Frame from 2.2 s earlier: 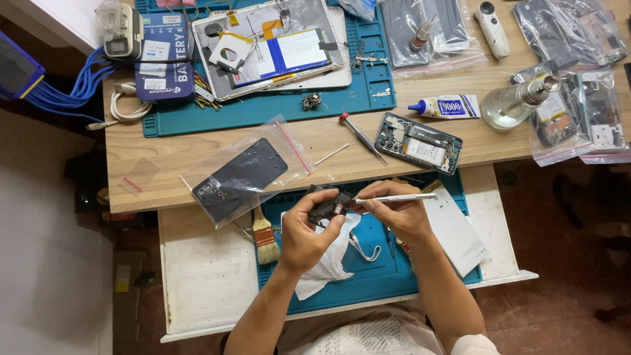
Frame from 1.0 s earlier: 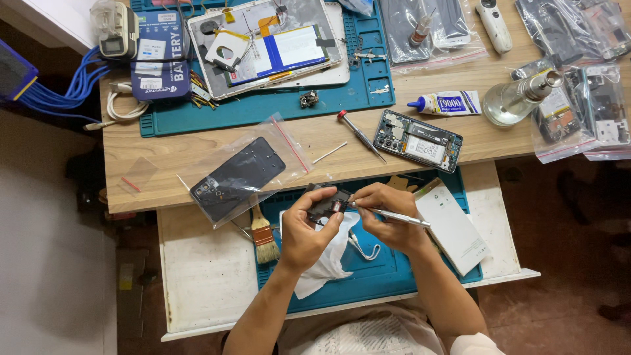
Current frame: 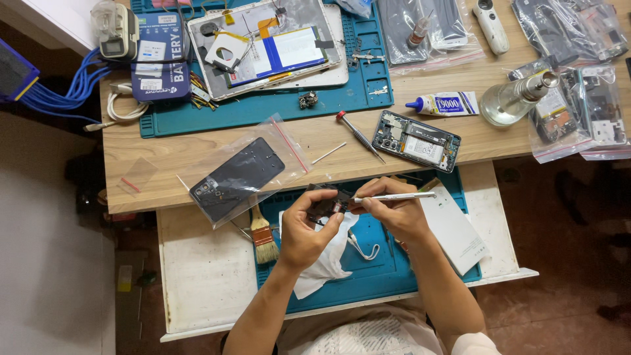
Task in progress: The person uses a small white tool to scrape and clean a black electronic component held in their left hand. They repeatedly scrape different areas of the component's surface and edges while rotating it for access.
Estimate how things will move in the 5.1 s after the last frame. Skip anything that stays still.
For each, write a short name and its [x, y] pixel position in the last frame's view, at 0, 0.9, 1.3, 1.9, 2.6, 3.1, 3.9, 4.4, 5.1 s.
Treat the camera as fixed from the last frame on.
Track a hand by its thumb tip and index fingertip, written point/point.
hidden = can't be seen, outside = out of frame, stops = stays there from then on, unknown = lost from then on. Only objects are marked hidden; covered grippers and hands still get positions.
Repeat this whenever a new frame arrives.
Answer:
slim silver-white craft knife: [391, 197] [388, 220] [390, 212] [392, 200] stops
left hand: [341, 217]/[335, 192] [342, 214]/[333, 192] [342, 216]/[333, 192] [343, 220]/[335, 193] [342, 222]/[337, 195] [342, 221]/[337, 194] [342, 227]/[341, 201] [340, 226]/[339, 200] [340, 231]/[343, 203]

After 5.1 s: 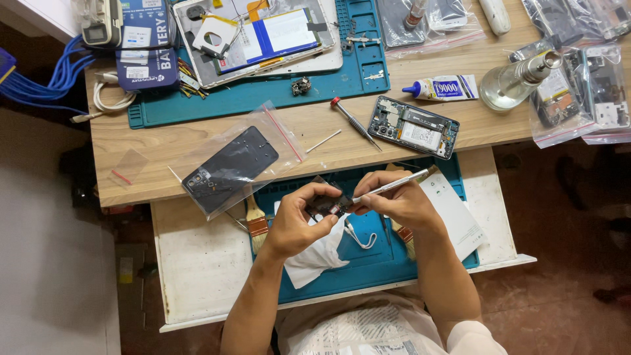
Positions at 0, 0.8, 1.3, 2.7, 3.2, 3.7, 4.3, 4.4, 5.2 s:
black plastic phone component: [326, 200] [323, 197] [321, 195] [315, 188] [316, 188] [319, 191] [319, 193] stops
slim silver-white craft knife: [388, 186] [386, 187] [386, 188] [376, 206] [377, 201] [382, 189] [384, 185] stops
left hand: [336, 221]/[339, 193] [335, 216]/[335, 190] [334, 212]/[332, 186] [328, 200]/[321, 177] [329, 200]/[322, 176] [331, 205]/[325, 181] [333, 208]/[327, 183] stops
right hand: [361, 201]/[357, 197] [359, 197]/[353, 191] [359, 196]/[350, 188] [343, 198]/[339, 192] [346, 195]/[341, 190] [354, 192]/[348, 185] [356, 192]/[349, 186] stops

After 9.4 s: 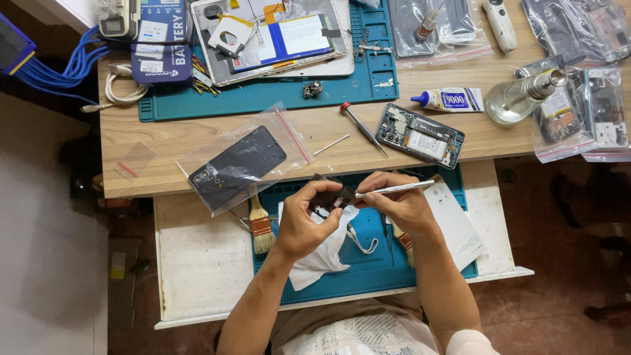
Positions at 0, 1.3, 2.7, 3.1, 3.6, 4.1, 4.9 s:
black plastic phone component: [331, 196] [330, 195] [328, 190] [326, 190] [357, 194] [337, 174] [334, 172]
slim silver-white craft knife: [393, 188] [392, 186] [390, 199] [395, 200] [395, 197] [384, 211] [380, 219]
left hand: [341, 213]/[341, 189] [341, 213]/[339, 186] [333, 189]/[327, 179] [335, 190]/[307, 160] [347, 199]/[345, 183] [329, 184]/[326, 178] [327, 185]/[324, 179]
right hand: [366, 197]/[359, 192] [365, 194]/[360, 189] [359, 192]/[361, 184] [366, 186]/[363, 174] [362, 181]/[372, 167] [355, 199]/[355, 190] [352, 202]/[348, 195]

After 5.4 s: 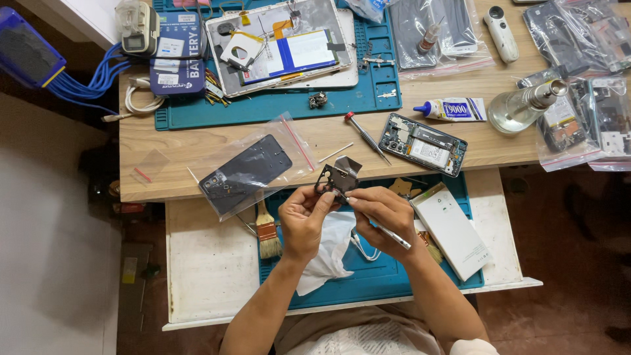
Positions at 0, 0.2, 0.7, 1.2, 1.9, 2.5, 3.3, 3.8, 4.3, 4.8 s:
slim silver-white craft knife: [380, 225] [383, 223] [395, 204] [388, 222] [381, 230] [396, 211] [391, 225] [388, 229] stops
right hand: [355, 207]/[346, 203] [357, 205]/[349, 201] [370, 199]/[363, 194] [359, 208]/[352, 201] [355, 209]/[348, 206] [368, 203]/[362, 199] [362, 210]/[357, 201] [360, 211]/[355, 206] stops

